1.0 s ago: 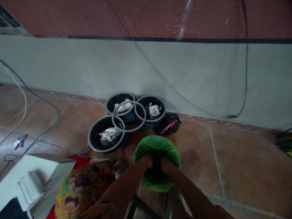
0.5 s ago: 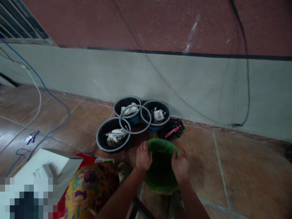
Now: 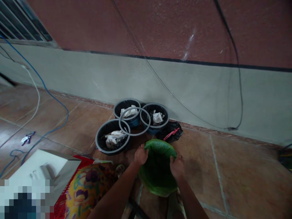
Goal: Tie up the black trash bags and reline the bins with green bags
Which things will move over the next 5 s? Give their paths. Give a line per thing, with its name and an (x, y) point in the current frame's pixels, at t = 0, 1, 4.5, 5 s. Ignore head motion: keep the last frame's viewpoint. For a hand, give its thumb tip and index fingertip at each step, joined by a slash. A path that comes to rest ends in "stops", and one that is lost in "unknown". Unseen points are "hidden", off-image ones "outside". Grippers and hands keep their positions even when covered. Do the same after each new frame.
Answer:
blue bin with green liner: (158, 167) (158, 170) (165, 174) (163, 173)
gray plastic rim ring: (135, 121) (148, 132) (165, 170) (163, 169)
left hand: (147, 150)/(146, 146) (137, 142)/(135, 144) (146, 172)/(145, 172) (146, 157)/(144, 148)
right hand: (173, 157)/(178, 152) (176, 147)/(178, 144) (184, 189)/(182, 189) (183, 174)/(188, 169)

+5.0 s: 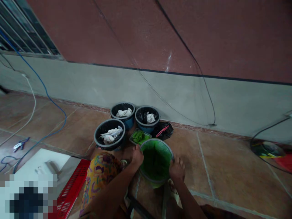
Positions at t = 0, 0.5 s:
left hand: (141, 150)/(139, 143) (149, 147)/(152, 138)
right hand: (173, 161)/(177, 158) (163, 150)/(165, 143)

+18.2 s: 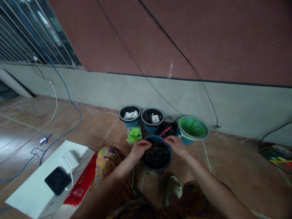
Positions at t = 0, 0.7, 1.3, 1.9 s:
left hand: (151, 145)/(152, 146) (159, 138)/(158, 141) (158, 141)/(161, 136) (153, 136)/(153, 141)
right hand: (165, 139)/(164, 141) (168, 134)/(166, 136) (161, 136)/(161, 141) (165, 138)/(161, 136)

